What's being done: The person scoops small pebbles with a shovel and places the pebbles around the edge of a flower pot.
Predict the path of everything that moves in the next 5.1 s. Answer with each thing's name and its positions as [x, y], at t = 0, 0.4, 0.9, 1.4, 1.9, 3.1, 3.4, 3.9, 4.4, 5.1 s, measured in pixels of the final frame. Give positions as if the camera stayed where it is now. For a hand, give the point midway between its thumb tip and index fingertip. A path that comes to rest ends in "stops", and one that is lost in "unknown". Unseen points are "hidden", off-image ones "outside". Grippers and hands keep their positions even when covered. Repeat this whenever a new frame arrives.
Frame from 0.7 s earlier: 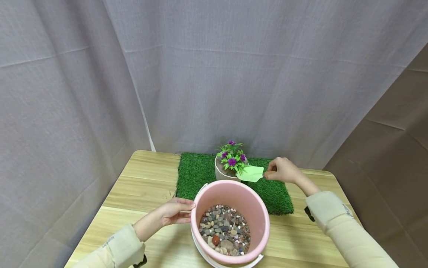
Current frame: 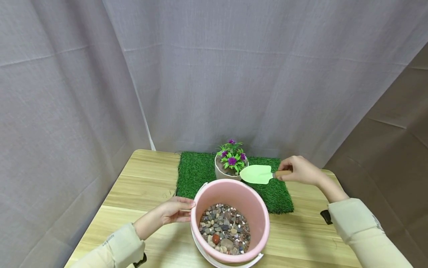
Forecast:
light green shovel with wooden handle: [263, 175] [252, 186] [241, 204] [235, 219] [226, 221] [227, 212] [232, 206] [237, 197] [246, 190] [267, 180]
right hand: [285, 178] [275, 187] [267, 202] [258, 216] [247, 220] [251, 210] [254, 205] [258, 197] [269, 192] [286, 186]

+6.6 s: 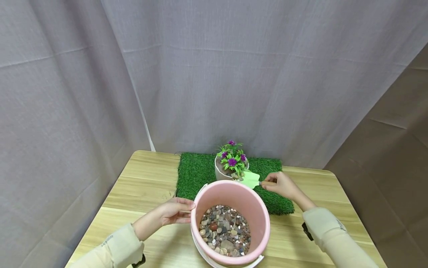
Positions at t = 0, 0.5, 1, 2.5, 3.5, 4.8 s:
light green shovel with wooden handle: [253, 180] [251, 177] [251, 174] [258, 181] [238, 218] [222, 225]
right hand: [270, 186] [268, 180] [271, 176] [281, 184] [262, 213] [243, 221]

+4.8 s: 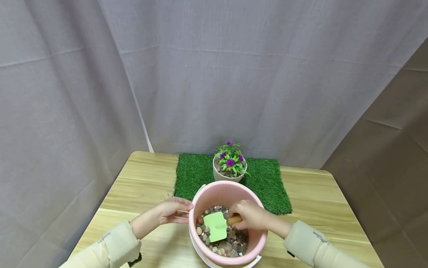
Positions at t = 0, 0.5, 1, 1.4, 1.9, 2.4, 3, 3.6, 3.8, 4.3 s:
light green shovel with wooden handle: [220, 226] [224, 219] [220, 212] [225, 203] [228, 215] [218, 227] [220, 222] [228, 207] [231, 203] [241, 193]
right hand: [241, 221] [245, 215] [244, 211] [248, 203] [252, 213] [239, 226] [242, 218] [251, 206] [253, 203] [263, 195]

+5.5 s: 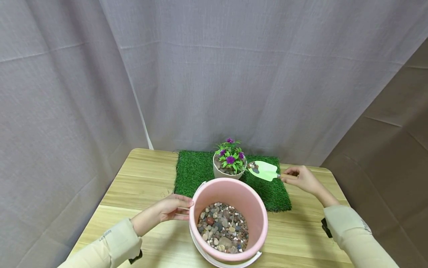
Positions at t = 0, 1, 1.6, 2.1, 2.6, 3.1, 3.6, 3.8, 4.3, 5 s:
light green shovel with wooden handle: [269, 172] [253, 164] [248, 157] [251, 153] [263, 159] [267, 163] [251, 179] [245, 192] [242, 213] [224, 223]
right hand: [288, 177] [270, 168] [264, 161] [269, 160] [282, 165] [286, 169] [272, 184] [267, 194] [264, 214] [241, 221]

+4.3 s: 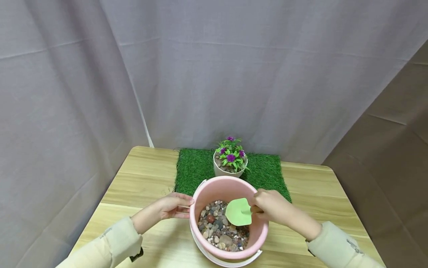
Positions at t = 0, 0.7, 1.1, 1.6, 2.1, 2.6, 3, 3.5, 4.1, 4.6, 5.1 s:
light green shovel with wooden handle: [242, 211] [224, 222] [221, 223] [223, 218] [230, 215] [233, 206] [237, 201] [248, 189] [269, 178] [263, 185] [254, 179]
right hand: [264, 212] [241, 220] [241, 220] [244, 216] [252, 213] [255, 205] [259, 201] [270, 191] [288, 183] [282, 190] [271, 185]

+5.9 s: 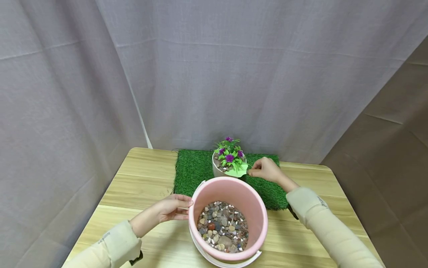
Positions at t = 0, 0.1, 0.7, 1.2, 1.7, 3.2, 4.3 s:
light green shovel with wooden handle: [241, 170] [240, 170] [238, 166] [246, 170] [254, 174] [222, 223] [228, 208]
right hand: [256, 173] [256, 172] [257, 171] [267, 173] [273, 176] [241, 221] [250, 205]

